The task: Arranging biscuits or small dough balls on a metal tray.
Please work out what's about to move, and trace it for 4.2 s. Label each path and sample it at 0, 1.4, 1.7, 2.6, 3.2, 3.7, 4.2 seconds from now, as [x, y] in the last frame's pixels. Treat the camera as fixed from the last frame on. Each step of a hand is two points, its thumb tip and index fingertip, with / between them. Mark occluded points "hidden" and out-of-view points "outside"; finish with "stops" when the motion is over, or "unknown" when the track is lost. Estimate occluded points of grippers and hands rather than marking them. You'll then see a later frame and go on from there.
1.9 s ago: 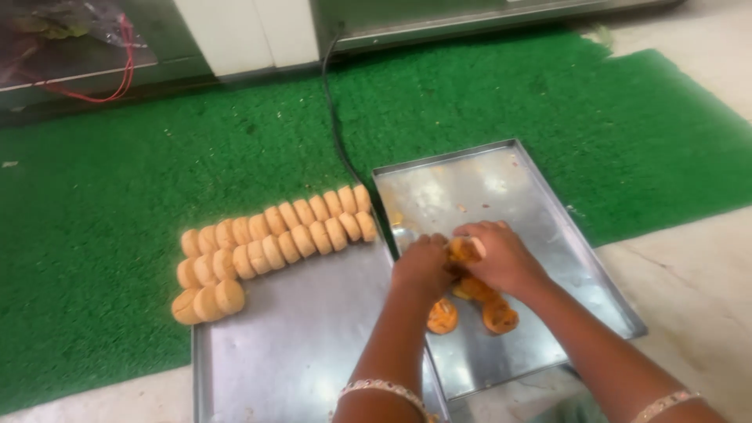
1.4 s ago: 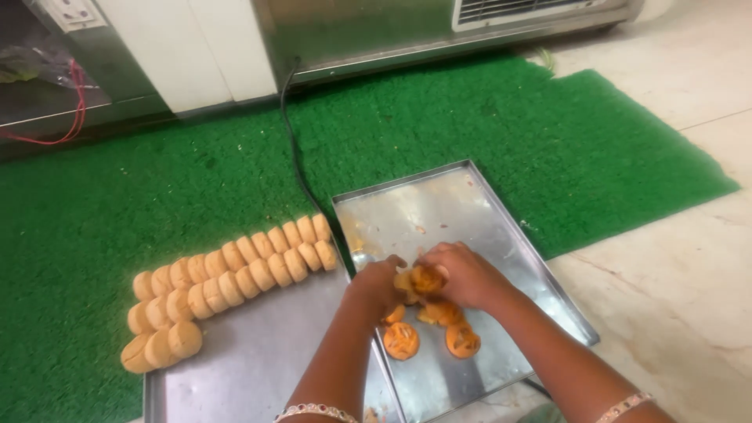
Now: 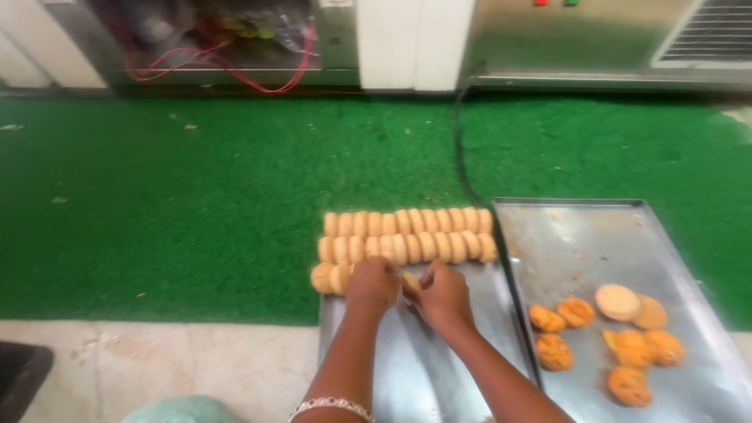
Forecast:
pale round biscuit: [409, 283] [378, 273] [379, 274] [382, 280] stops
pale round biscuit: [617, 302] [617, 302] [617, 302] [646, 291] [634, 285] [568, 294] [431, 292]
left hand: [401, 278]/[395, 270] [378, 272]/[366, 266] [421, 266]/[409, 252] [628, 310]/[629, 288] [616, 302]/[605, 275] [554, 300]/[535, 283] [434, 301]/[414, 284]
right hand: [402, 289]/[424, 286] [391, 290]/[387, 270] [424, 285]/[413, 274] [632, 306]/[621, 279] [616, 292]/[623, 260] [567, 291]/[569, 267] [489, 294]/[491, 278]

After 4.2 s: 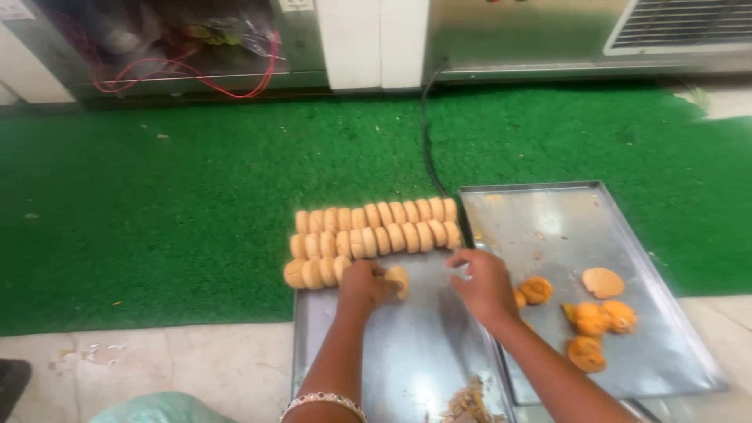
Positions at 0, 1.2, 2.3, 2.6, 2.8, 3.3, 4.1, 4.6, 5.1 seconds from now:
pale round biscuit: [396, 282] [362, 273] stops
pale round biscuit: [603, 282] [603, 282] [602, 279] [602, 278] [605, 278] [595, 272] [515, 247] hidden hidden
left hand: [401, 292]/[383, 277] [350, 290]/[351, 263] [521, 302]/[506, 265] [563, 291]/[559, 269] [575, 292]/[571, 269] [582, 288]/[576, 267] [513, 272]/[503, 240] [415, 270]/[410, 258] [378, 282]/[381, 259]
right hand: [450, 280]/[452, 265] [381, 280]/[374, 267] [584, 264]/[580, 256] [604, 279]/[603, 266] [607, 286]/[608, 268] [607, 281]/[603, 258] [510, 254]/[516, 242] [424, 282]/[422, 268] [386, 283]/[387, 267]

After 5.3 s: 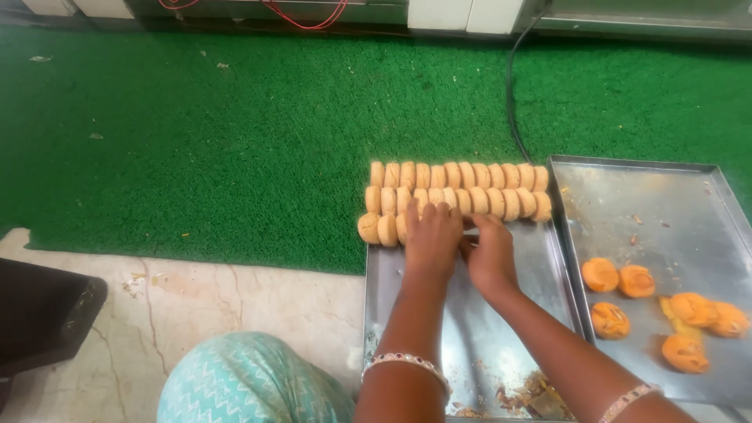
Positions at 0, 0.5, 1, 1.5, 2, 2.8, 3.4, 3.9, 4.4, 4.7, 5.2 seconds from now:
orange nut-topped biscuit: [636, 281] [636, 281] [637, 280] [638, 280] [639, 279] [545, 235] [474, 233] [475, 233] hidden hidden hidden
orange round biscuit: [599, 275] [599, 275] [599, 275] [571, 265] [548, 258] [507, 246] [467, 195] [480, 200] [492, 202] [512, 213] [507, 244]
left hand: [444, 242]/[451, 222] [467, 235]/[469, 204] [557, 248]/[562, 217] [602, 287]/[609, 254] [585, 287]/[592, 257] [500, 259]/[505, 225] [475, 205]/[456, 176] [485, 212]/[470, 187] [501, 214]/[486, 189] [521, 222]/[495, 187] [476, 243]/[485, 229]
right hand: [464, 242]/[459, 221] [487, 238]/[484, 225] [595, 248]/[596, 241] [639, 287]/[637, 260] [657, 291]/[631, 254] [535, 251]/[542, 221] [473, 244]/[475, 224] [463, 242]/[478, 231] [488, 234]/[498, 217] [504, 235]/[513, 197] [499, 257]/[502, 225]

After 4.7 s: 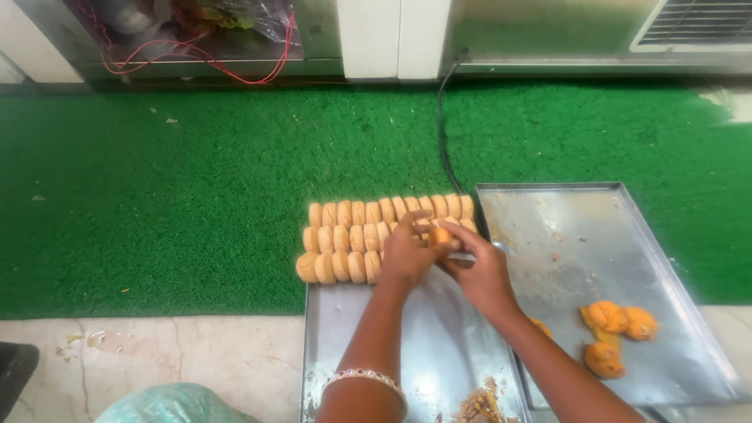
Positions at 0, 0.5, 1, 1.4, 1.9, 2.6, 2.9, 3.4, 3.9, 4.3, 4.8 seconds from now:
orange round biscuit: [441, 237] [442, 267] [431, 263] [428, 265] [430, 263] stops
orange nut-topped biscuit: [639, 323] [639, 323] [639, 323] [639, 323] [639, 323] [637, 319] [637, 317] [634, 315] [622, 283] [521, 264] [442, 266]
orange nut-topped biscuit: [606, 316] [606, 316] [606, 316] [606, 316] [606, 316] [623, 315] [630, 314] [630, 313] [582, 278] [491, 246] [422, 240]
left hand: [452, 245]/[429, 214] [418, 268]/[425, 253] [413, 257]/[419, 249] [416, 279]/[417, 249] [426, 271]/[423, 241] [569, 302]/[579, 283] [596, 316]/[622, 289] [606, 322]/[612, 299] [582, 295]/[559, 260] [500, 260]/[481, 232] [437, 246]/[419, 226]
right hand: [437, 259]/[442, 222] [438, 280]/[438, 249] [429, 272]/[430, 248] [435, 271]/[433, 252] [438, 271]/[448, 246] [582, 286]/[592, 267] [623, 295]/[635, 296] [625, 303]/[644, 294] [617, 269]/[629, 264] [525, 244]/[519, 245] [448, 252]/[452, 251]

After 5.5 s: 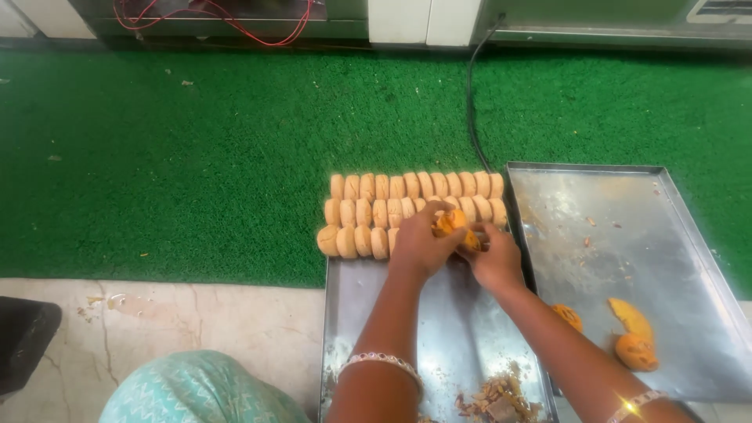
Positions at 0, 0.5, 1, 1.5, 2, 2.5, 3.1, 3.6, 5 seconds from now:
orange nut-topped biscuit: [472, 241] [472, 245] hidden hidden hidden [486, 248] stops
orange nut-topped biscuit: [451, 222] [453, 225] [461, 218] [461, 224] [460, 222] [498, 206] [580, 244] [513, 232] [483, 230]
left hand: [464, 231]/[449, 209] [467, 236]/[451, 211] [478, 231]/[455, 207] [473, 233]/[455, 212] [472, 232]/[456, 211] [511, 211]/[487, 196] [574, 238]/[560, 222] [466, 254]/[462, 237] [461, 243]/[483, 211]
right hand: [455, 245]/[472, 230] [459, 247]/[473, 236] [464, 244]/[475, 234] [465, 243]/[475, 236] [468, 238]/[479, 226] [492, 228]/[496, 189] [570, 252]/[588, 219] [509, 230]/[513, 230] [489, 241]/[491, 221]

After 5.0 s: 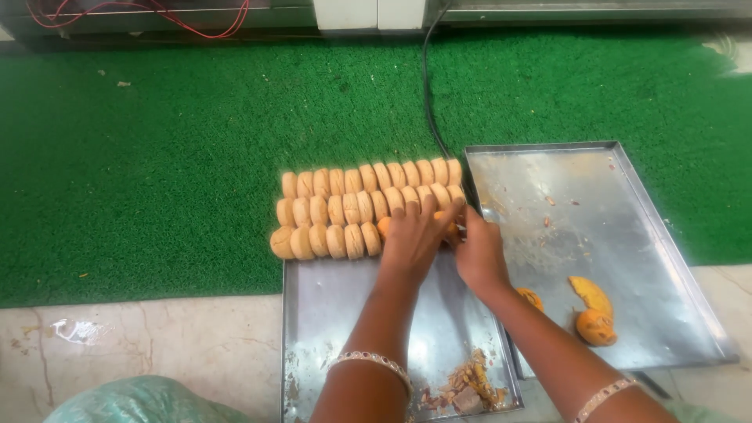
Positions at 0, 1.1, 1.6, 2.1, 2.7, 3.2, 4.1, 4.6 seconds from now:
orange nut-topped biscuit: [530, 301] hidden hidden [505, 242] [474, 234] [472, 230] [467, 234] [452, 253]
flat yellow crescent biscuit scrap: [591, 294] [579, 277] [573, 281] [583, 294] stops
left hand: [424, 236]/[443, 202] [515, 308]/[525, 284] [520, 300]/[529, 281] [504, 252]/[476, 202] [445, 211]/[434, 224] [431, 238]/[445, 220] [438, 237]/[451, 220] [429, 240]/[456, 216]
right hand: [451, 232]/[452, 211] [576, 290]/[574, 271] [574, 294]/[577, 269] [503, 273]/[501, 229] [456, 235]/[470, 231] [461, 233]/[465, 217] [462, 242]/[472, 222] [441, 271]/[459, 243]

